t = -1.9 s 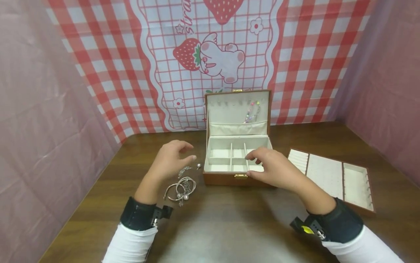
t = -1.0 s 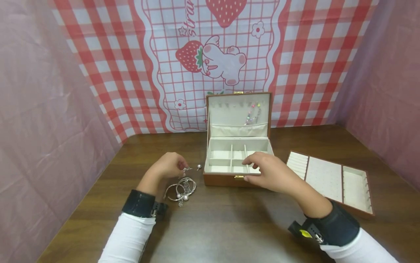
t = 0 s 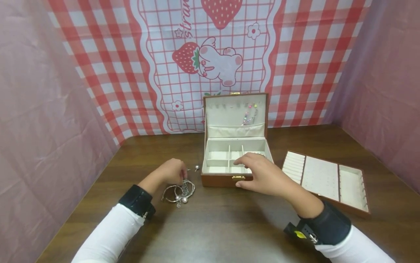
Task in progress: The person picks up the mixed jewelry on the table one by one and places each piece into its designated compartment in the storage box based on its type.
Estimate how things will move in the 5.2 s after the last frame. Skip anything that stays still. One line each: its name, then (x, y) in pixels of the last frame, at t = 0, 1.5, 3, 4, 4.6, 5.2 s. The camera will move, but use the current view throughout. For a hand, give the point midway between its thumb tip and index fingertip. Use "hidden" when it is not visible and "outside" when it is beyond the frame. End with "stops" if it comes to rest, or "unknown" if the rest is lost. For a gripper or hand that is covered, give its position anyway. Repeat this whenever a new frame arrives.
silver bangle with ball beads: (186, 189) (192, 162) (229, 141) (234, 146) stops
twisted silver bangle with charm: (185, 190) (190, 162) (229, 143) (236, 147) (238, 147) (257, 158)
left hand: (185, 180) (188, 154) (223, 137) (232, 138) stops
right hand: (239, 173) (241, 173) (241, 141) (247, 141) (250, 140) (258, 136)

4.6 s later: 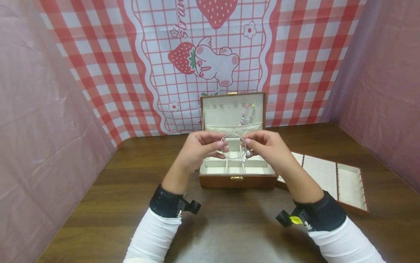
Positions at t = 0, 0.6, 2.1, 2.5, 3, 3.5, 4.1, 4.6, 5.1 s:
silver bangle with ball beads: (232, 146) (232, 145) (228, 143) (224, 133) (227, 123) (221, 137) (216, 151) stops
twisted silver bangle with charm: (236, 147) (255, 158) stops
left hand: (228, 141) (228, 139) (222, 136) (219, 127) (224, 117) (223, 129) (220, 142) (220, 146) (218, 142)
right hand: (247, 140) (256, 136) (269, 151) stops

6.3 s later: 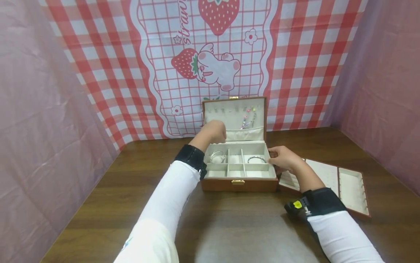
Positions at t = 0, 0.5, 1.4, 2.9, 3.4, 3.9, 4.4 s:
left hand: (226, 141) (231, 142) (203, 160) (174, 175) (172, 189) (172, 187) (172, 183)
right hand: (270, 156) (271, 155) (271, 155) (250, 155) (240, 163) (236, 169) (233, 171)

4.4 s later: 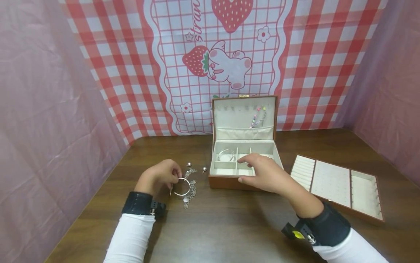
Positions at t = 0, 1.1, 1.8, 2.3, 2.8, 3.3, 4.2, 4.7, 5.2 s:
plain silver bangle: (181, 187) (209, 161) (226, 167) (230, 166) (244, 151) (258, 145) (265, 147) stops
left hand: (181, 179) (205, 155) (219, 160) (223, 158) (221, 147) (215, 152) (215, 159) (218, 163) (218, 163)
right hand: (243, 170) (238, 167) (236, 163) (241, 160) (255, 145) (267, 140) (275, 141) stops

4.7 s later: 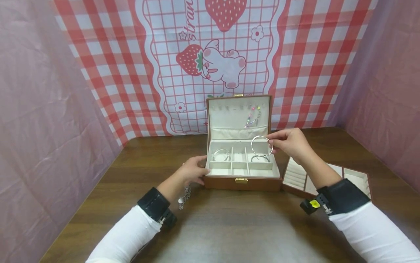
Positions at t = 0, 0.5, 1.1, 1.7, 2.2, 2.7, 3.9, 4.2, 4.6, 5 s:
plain silver bangle: (262, 147) (262, 147) (260, 157) (263, 170) (262, 173) stops
left hand: (213, 163) (213, 163) (213, 163) (213, 163) (213, 163) (213, 163) (212, 166) (210, 167) (207, 163) (199, 160)
right hand: (272, 141) (271, 140) (266, 148) (264, 163) (262, 167) (263, 163) (263, 163) (258, 165) (249, 168) (238, 169)

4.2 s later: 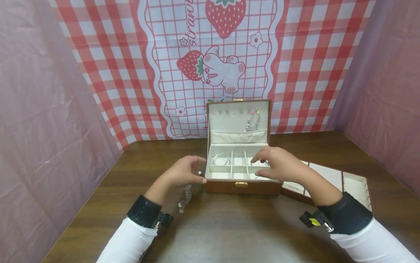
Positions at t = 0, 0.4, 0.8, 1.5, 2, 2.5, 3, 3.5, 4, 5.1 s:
silver chain necklace with pendant: (186, 197) (186, 197) (186, 197) (186, 197) (186, 197) (184, 200) (183, 203) (182, 205) (186, 198) (208, 174)
left hand: (210, 170) (207, 166) (199, 163) (186, 163) (179, 162) (177, 160) (177, 160) (177, 161) (177, 160) (206, 155)
right hand: (258, 168) (249, 171) (238, 172) (211, 181) (191, 188) (190, 194) (194, 195) (190, 198) (185, 189) (206, 155)

